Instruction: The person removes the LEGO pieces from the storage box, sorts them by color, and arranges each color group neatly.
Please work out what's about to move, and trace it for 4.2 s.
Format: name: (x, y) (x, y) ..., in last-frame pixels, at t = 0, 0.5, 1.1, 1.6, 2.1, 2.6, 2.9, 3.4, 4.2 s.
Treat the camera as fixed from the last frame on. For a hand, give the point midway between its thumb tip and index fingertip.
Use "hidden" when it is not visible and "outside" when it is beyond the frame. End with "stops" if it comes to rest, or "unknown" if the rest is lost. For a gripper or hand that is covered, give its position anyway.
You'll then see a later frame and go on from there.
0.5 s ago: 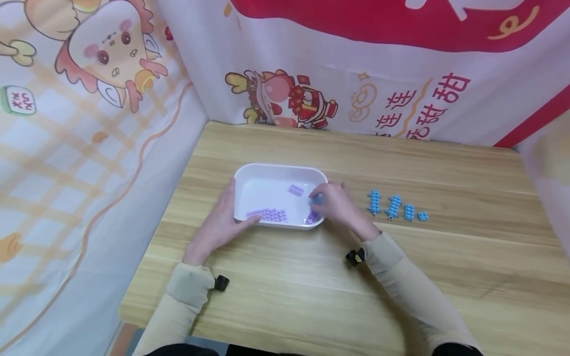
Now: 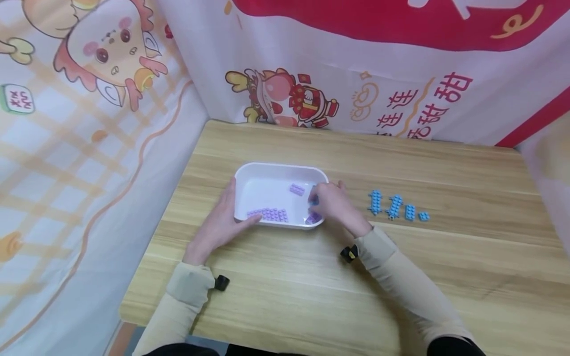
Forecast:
small blue square LEGO brick: (314, 202) (314, 198) (318, 194) (330, 194) (350, 199) (377, 208) (399, 214) (439, 220) (434, 219)
right hand: (305, 207) (308, 203) (311, 197) (323, 196) (343, 201) (371, 209) (393, 215) (432, 220) (428, 219)

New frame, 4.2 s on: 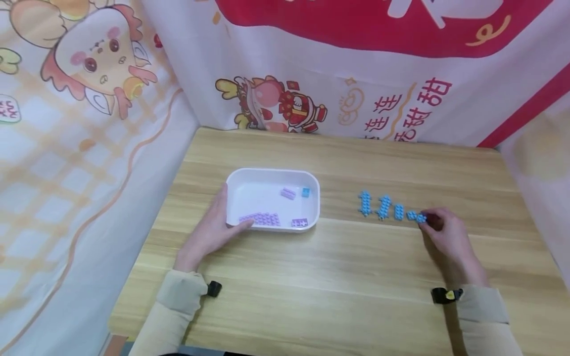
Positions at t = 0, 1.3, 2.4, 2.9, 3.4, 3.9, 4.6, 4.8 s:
small blue square LEGO brick: (305, 192) (305, 192) (302, 194) (301, 192) (304, 191) (312, 189) (325, 191) (332, 191)
right hand: (415, 218) (308, 192) (295, 196) (294, 195) (297, 191) (306, 190) (318, 192) (325, 192)

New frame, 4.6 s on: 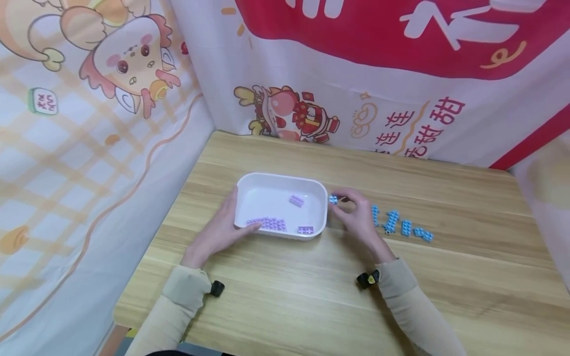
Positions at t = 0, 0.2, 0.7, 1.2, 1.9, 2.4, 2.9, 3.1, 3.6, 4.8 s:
small blue square LEGO brick: (333, 199) (340, 200) (370, 206) (395, 213) (433, 228) (440, 230) (440, 234) (439, 234) hidden (437, 235)
right hand: (327, 200) (334, 200) (363, 206) (387, 211) (424, 226) (432, 227) (434, 233) (432, 233) (418, 207) (315, 192)

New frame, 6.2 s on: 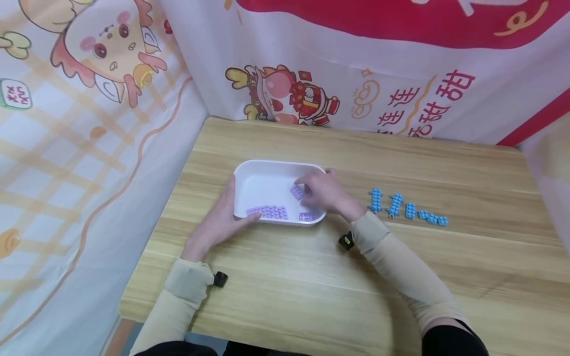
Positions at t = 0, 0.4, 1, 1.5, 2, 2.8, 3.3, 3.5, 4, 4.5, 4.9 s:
purple rectangular LEGO brick: (297, 192) (297, 191) (299, 188) (306, 188) (321, 193) (349, 206) (365, 214) (370, 219) (371, 227) stops
right hand: (294, 193) (291, 194) (293, 189) (300, 190) (315, 194) (344, 207) (360, 214) (364, 220) (366, 226) (367, 229) (364, 219)

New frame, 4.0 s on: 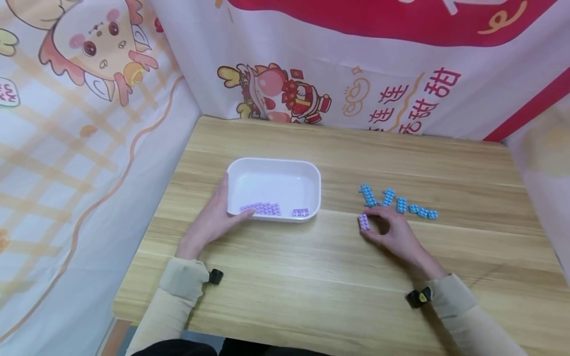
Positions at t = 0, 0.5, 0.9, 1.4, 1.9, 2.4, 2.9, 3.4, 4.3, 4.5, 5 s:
purple rectangular LEGO brick: (275, 210) (275, 210) (275, 210) (275, 210) (275, 210) (275, 210) (275, 210) (276, 205) (281, 196) (290, 197) (310, 203)
right hand: (358, 222) (360, 224) (357, 214) (327, 201) (300, 198) (281, 204) (274, 205) (272, 206) (278, 198) (287, 200) (308, 205)

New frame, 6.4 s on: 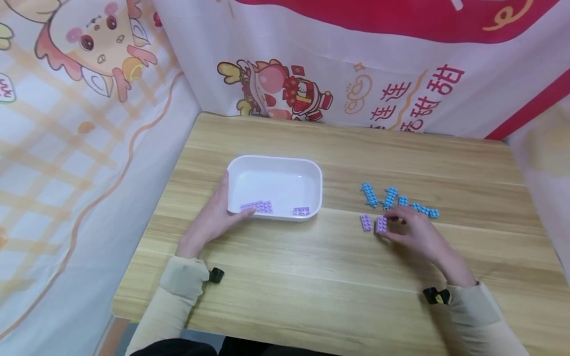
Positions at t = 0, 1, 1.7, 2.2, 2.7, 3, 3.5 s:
right hand: (377, 225) (380, 218) (325, 193) (300, 193) (276, 203) (272, 204) (265, 206)

